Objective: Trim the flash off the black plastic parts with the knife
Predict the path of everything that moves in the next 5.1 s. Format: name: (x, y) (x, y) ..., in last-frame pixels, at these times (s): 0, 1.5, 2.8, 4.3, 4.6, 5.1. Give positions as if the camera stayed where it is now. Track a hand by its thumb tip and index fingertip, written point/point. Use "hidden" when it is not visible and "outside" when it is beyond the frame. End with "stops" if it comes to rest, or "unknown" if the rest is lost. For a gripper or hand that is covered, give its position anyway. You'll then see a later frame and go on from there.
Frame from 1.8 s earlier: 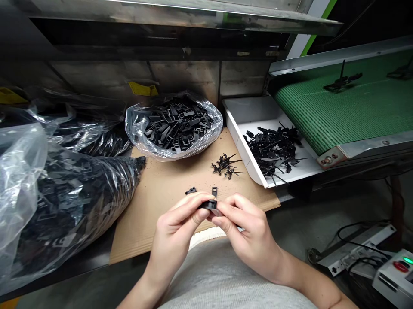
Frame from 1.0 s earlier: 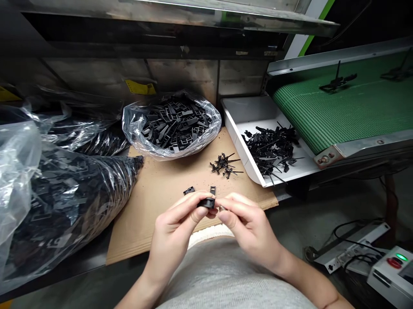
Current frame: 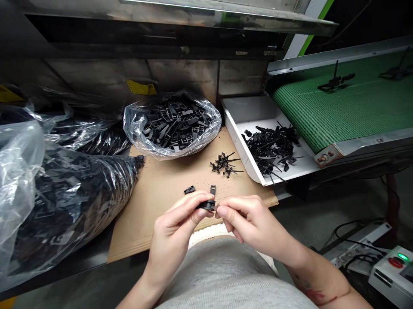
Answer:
utility knife: (218, 209) (349, 207) (241, 222) (232, 205) (231, 195) (230, 193)
black plastic clip: (189, 190) (193, 185) (208, 197) (201, 200) (211, 196) (204, 193)
left hand: (206, 209)/(213, 199) (198, 190)/(197, 183) (212, 205)/(216, 197) (202, 204)/(206, 193) (210, 202)/(212, 191) (206, 198)/(205, 186)
right hand: (219, 210)/(221, 232) (373, 192)/(362, 186) (228, 194)/(218, 206) (215, 202)/(208, 213) (214, 199)/(213, 197) (230, 196)/(220, 194)

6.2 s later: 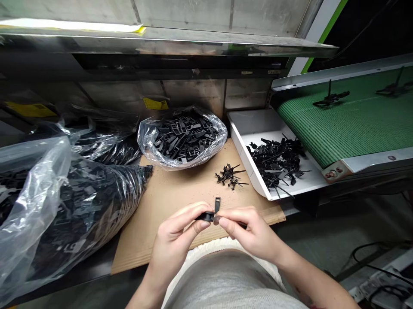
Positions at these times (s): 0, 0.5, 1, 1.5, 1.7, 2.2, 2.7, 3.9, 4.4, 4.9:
utility knife: (236, 222) (228, 212) (226, 215) (236, 217) (237, 206) (224, 212) (237, 227) (236, 223) (241, 224) (255, 202)
black plastic clip: (206, 216) (210, 214) (214, 219) (207, 206) (213, 208) (208, 211) hidden hidden hidden hidden
black plastic lever: (217, 205) (217, 205) (217, 205) (217, 205) (217, 205) (217, 205) (217, 205) (205, 216) (202, 217) (197, 219)
left hand: (207, 221)/(215, 214) (201, 219)/(213, 210) (206, 219)/(218, 214) (209, 214)/(209, 204) (214, 217)/(216, 206) (207, 218)/(210, 207) (179, 207)/(179, 196) (204, 222)/(207, 213) (199, 221)/(203, 212) (196, 224)/(199, 215)
right hand: (219, 223)/(213, 235) (226, 213)/(222, 224) (226, 226)/(224, 239) (227, 213)/(219, 216) (221, 208)/(218, 207) (207, 218)/(205, 212) (230, 206)/(226, 206) (224, 218)/(215, 212) (214, 221)/(209, 217) (237, 195)/(230, 193)

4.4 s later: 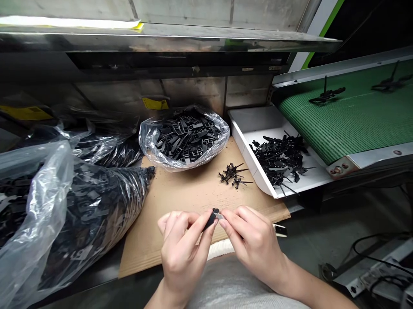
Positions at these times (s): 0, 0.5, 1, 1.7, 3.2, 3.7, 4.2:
utility knife: (252, 224) (264, 202) (239, 222) (250, 228) (246, 232) (246, 230) (247, 225)
black plastic lever: (212, 218) (206, 221) (212, 208) (201, 207) (208, 223) (213, 226) (222, 236)
left hand: (209, 222)/(213, 213) (206, 225)/(209, 217) (209, 218)/(204, 197) (201, 209)/(208, 207) (206, 217)/(214, 232) (210, 221)/(215, 242) (218, 225)/(220, 248)
right hand: (224, 222)/(219, 218) (245, 194)/(237, 193) (214, 216)/(212, 207) (241, 224)/(229, 218) (236, 225)/(222, 222) (229, 230)/(218, 230) (233, 228)/(223, 232)

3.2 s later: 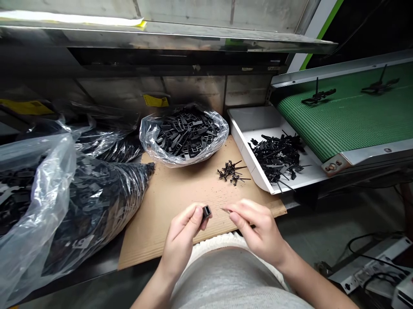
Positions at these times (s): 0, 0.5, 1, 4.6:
utility knife: (242, 220) (242, 220) (242, 215) (211, 218)
black plastic lever: (206, 213) (211, 216) (220, 225) hidden
large clear bag of black parts: (63, 215) (63, 215) (63, 215) outside
left hand: (205, 207)/(211, 221) (208, 210)/(212, 231) (215, 214)/(217, 236) outside
right hand: (233, 215)/(220, 212) (226, 219)/(216, 220) (229, 217)/(220, 221) (33, 181)/(52, 187)

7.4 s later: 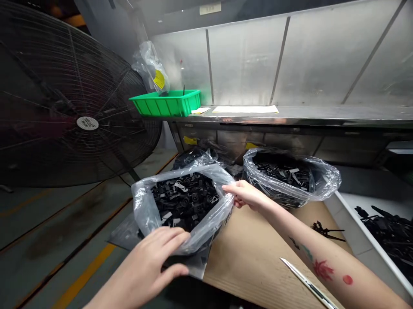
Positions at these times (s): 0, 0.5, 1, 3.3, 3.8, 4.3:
large clear bag of black parts: (183, 209) (173, 209) (229, 191) stops
black sprue with molded parts: hidden outside outside outside outside (305, 232)
right hand: (222, 187)/(227, 198) (212, 217)/(224, 211) (336, 264)/(336, 262) unknown

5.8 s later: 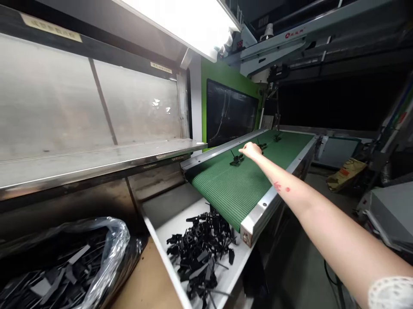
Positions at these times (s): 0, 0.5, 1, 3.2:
black sprue with molded parts: (237, 160) (230, 162) (201, 222) hidden
right hand: (239, 149)/(241, 147) (225, 153)/(226, 152) (194, 221)/(192, 226) unknown

